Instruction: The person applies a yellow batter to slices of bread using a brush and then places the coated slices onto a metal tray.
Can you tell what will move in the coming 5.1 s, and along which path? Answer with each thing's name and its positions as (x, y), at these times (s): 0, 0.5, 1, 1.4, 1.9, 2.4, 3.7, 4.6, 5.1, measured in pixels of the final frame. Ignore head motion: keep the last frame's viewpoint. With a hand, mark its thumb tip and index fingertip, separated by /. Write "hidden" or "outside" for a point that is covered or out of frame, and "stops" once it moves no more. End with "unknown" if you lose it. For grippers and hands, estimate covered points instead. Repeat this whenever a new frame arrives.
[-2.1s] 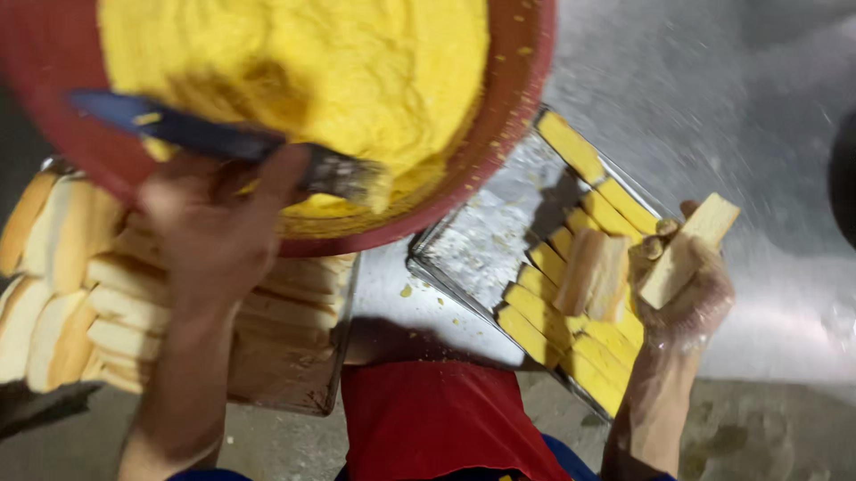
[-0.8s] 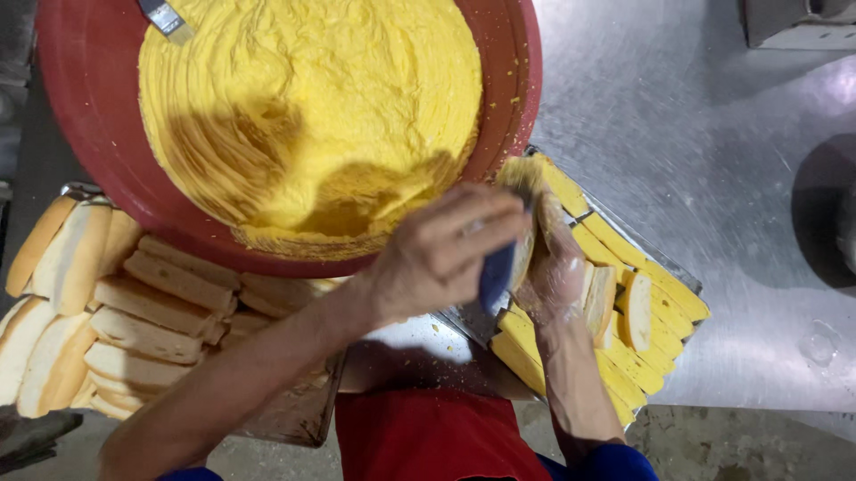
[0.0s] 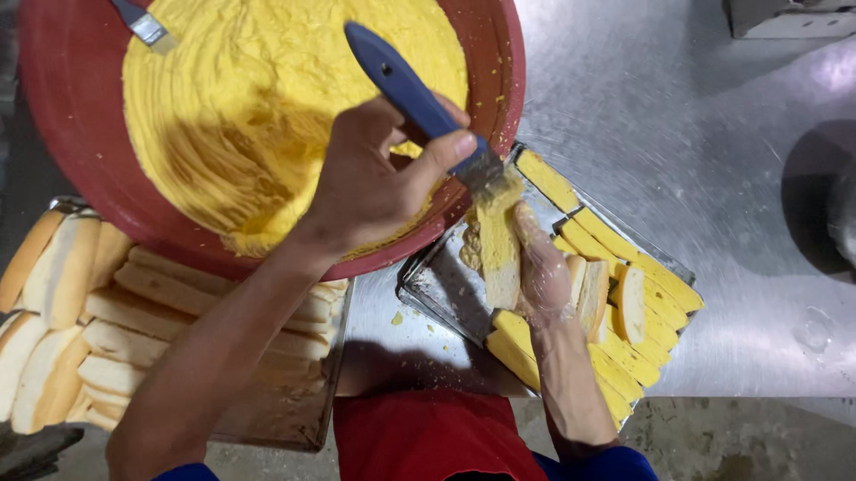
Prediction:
blue-handled brush: (439, 123) (472, 265) (319, 148) (400, 169) (384, 176) (487, 169) (378, 162) (509, 264) (508, 309)
narrow rectangular bread slice: (500, 251) (496, 224) (569, 199) (574, 226) (562, 219) (521, 206) (571, 248) (529, 246) (524, 227)
left hand: (459, 132)/(458, 127) (481, 259)/(489, 241) (363, 155)/(354, 144) (413, 189)/(406, 198) (395, 187)/(403, 188) (500, 198)/(507, 198) (402, 182)/(397, 186) (509, 246)/(533, 237) (496, 316)/(523, 294)
right hand: (528, 211)/(495, 191) (528, 202)/(503, 194) (596, 190)/(572, 164) (602, 212)/(561, 198) (604, 207)/(564, 183) (563, 195)/(527, 177) (594, 237)/(555, 212) (559, 213)/(533, 195) (553, 199)/(519, 196)

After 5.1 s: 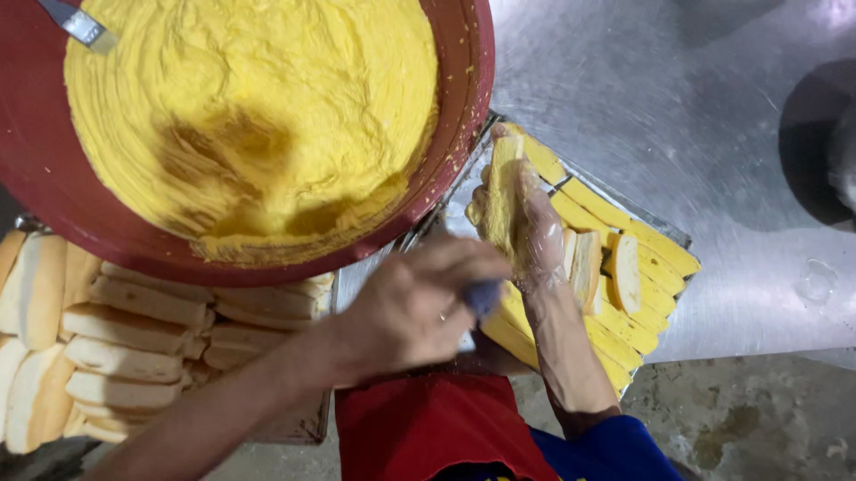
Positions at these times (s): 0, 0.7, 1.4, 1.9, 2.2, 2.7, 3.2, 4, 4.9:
blue-handled brush: (486, 287) (482, 297) (465, 153) (447, 179) (468, 194) (480, 304) (380, 286) (324, 283) (243, 266)
narrow rectangular bread slice: (504, 198) (512, 186) (495, 233) (511, 232) (515, 233) (544, 216) (502, 164) (518, 165) (518, 165)
wide bread slice with holes: (625, 273) (625, 273) (625, 273) (625, 273) (625, 273) (625, 273) (625, 273) hidden (637, 245)
left hand: (474, 296)/(500, 271) (483, 288)/(496, 274) (485, 171)/(473, 174) (480, 180)/(498, 170) (489, 209)/(495, 199) (507, 320)/(507, 290) (411, 285)/(407, 267) (365, 279)/(355, 261) (268, 273)/(251, 257)
right hand: (533, 166)/(498, 166) (541, 153)/(505, 127) (534, 188)/(494, 180) (525, 196)/(497, 174) (530, 210)/(505, 176) (568, 186)/(533, 184) (494, 183)/(496, 117) (533, 177)/(569, 110) (630, 251)/(644, 235)

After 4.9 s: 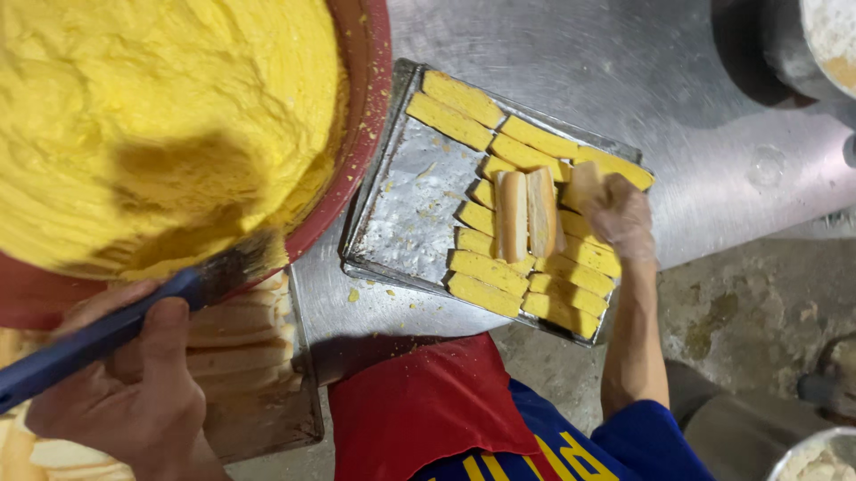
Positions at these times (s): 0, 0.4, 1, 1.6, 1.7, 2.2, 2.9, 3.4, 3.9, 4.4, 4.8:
blue-handled brush: (144, 315) (1, 246) (304, 173) (299, 192) (357, 251) (335, 253) (281, 147) (351, 257) (375, 338) (235, 103) (371, 244)
wide bread slice with holes: (586, 190) (577, 163) (431, 164) (310, 215) (305, 192) (314, 202) (374, 196) (326, 172) (338, 194) (324, 216) (367, 208)
left hand: (177, 315)/(152, 303) (86, 235)/(79, 232) (318, 180)/(318, 178) (324, 200)/(317, 184) (338, 216)/(365, 209) (351, 252)/(345, 262) (300, 163)/(299, 170) (382, 255)/(377, 234) (377, 301)/(380, 297) (277, 104)/(267, 88) (365, 249)/(369, 220)
right hand: (587, 194)/(599, 175) (613, 164)/(614, 107) (553, 128)/(521, 101) (433, 153)/(388, 130) (431, 126)/(398, 122) (422, 145)/(385, 118) (498, 140)/(445, 137) (458, 113)/(409, 100) (449, 125)/(409, 115) (429, 160)/(386, 157) (450, 159)/(422, 144)

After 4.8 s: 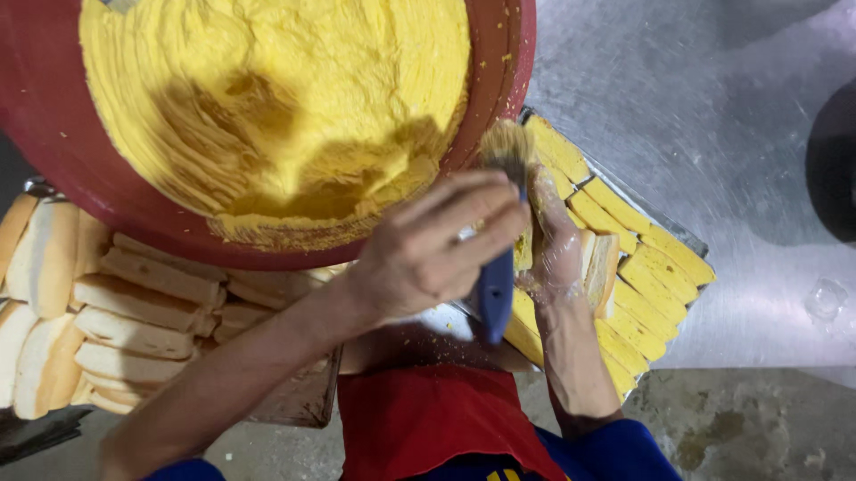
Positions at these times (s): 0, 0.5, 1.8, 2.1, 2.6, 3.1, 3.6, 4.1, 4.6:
blue-handled brush: (502, 240) (365, 80) (500, 302) (277, 90) (366, 175) (362, 147) (445, 139) (438, 146) (406, 209)
wide bread slice with holes: (516, 207) (552, 224) (526, 208) (563, 219) (589, 209) (522, 215) (506, 210) (498, 204) (509, 193)
left hand: (488, 243)/(512, 218) (392, 98)/(385, 101) (518, 280)/(528, 258) (325, 110)/(319, 89) (380, 192)/(364, 207) (398, 170)/(402, 161) (466, 161)/(469, 145) (471, 144)/(471, 128) (442, 202)/(434, 186)
right hand: (549, 188)/(523, 168) (590, 194)/(530, 163) (565, 174)/(519, 172) (625, 184)/(551, 161) (628, 193)/(593, 164) (571, 183)/(520, 150) (539, 182)/(498, 166) (541, 171)/(495, 151) (554, 155)/(505, 128)

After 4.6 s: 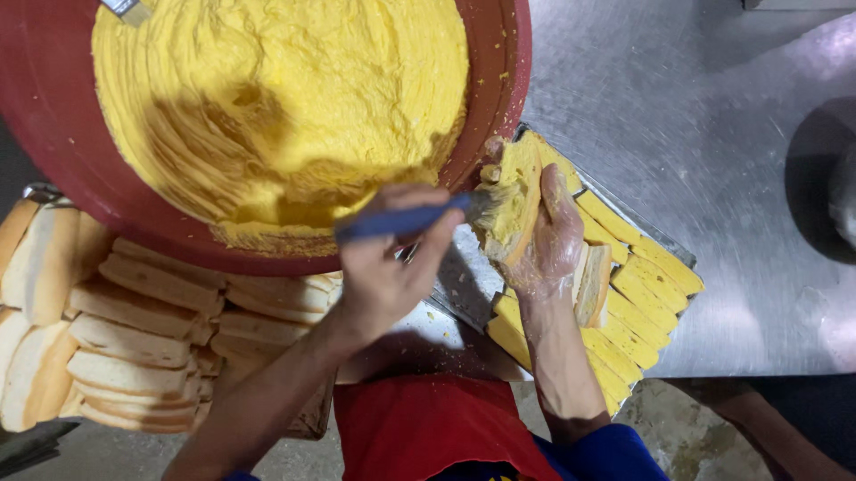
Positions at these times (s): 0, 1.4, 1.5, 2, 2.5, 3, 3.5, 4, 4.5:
blue-handled brush: (417, 218) (376, 152) (381, 164) (514, 225) (554, 277) (481, 104) (393, 186) (338, 212) (349, 224)
wide bread slice with holes: (514, 203) (566, 239) (564, 243) (546, 257) (554, 221) (546, 233) (584, 178) (492, 204) (508, 184)
left hand: (452, 212)/(445, 196) (393, 174)/(378, 175) (398, 185)/(382, 191) (528, 230)/(531, 213) (534, 272)/(570, 264) (517, 126)/(515, 120) (428, 195)/(425, 180) (368, 219)/(363, 199) (376, 228)/(374, 213)
right hand: (558, 168)/(511, 141) (630, 209)/(564, 197) (629, 202)/(551, 196) (606, 205)/(530, 195) (624, 194)/(546, 181) (586, 197)/(543, 180) (582, 191)/(588, 149) (517, 203)/(524, 169) (512, 213)/(530, 150)

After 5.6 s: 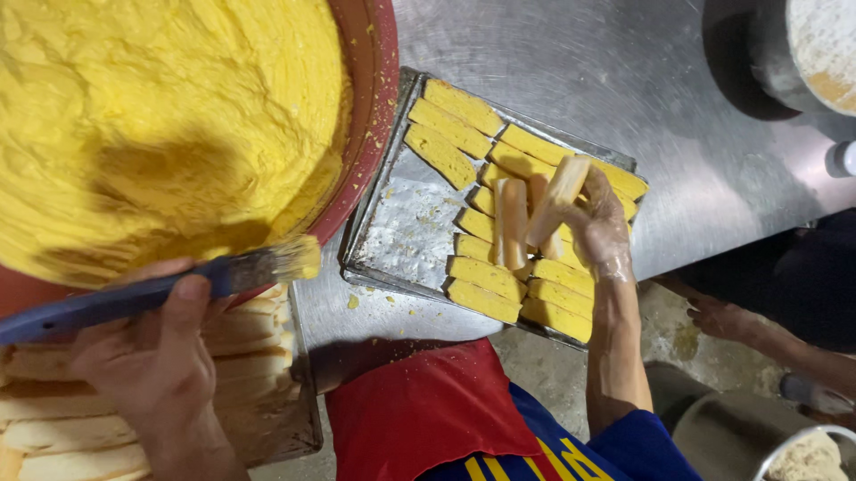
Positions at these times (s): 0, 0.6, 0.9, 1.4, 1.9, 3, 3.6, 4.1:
blue-handled brush: (160, 291) (143, 219) (283, 156) (220, 171) (371, 285) (379, 277) (196, 90) (307, 151)
tapered bread slice: (558, 200) (455, 196) (369, 214) (293, 221) (263, 237) (252, 276) (143, 307) (334, 216)
left hand: (194, 279)/(180, 271) (183, 223)/(178, 214) (302, 168)/(305, 173) (226, 168)/(242, 165) (394, 274)/(392, 254) (375, 258)/(385, 244) (237, 102)/(236, 84) (322, 168)/(316, 187)
right hand: (551, 207)/(561, 169) (571, 155)/(537, 142) (538, 157)/(495, 147) (507, 161)/(465, 148) (449, 148)/(415, 144) (441, 159)/(408, 150) (463, 154)/(415, 138) (517, 164)/(477, 154)

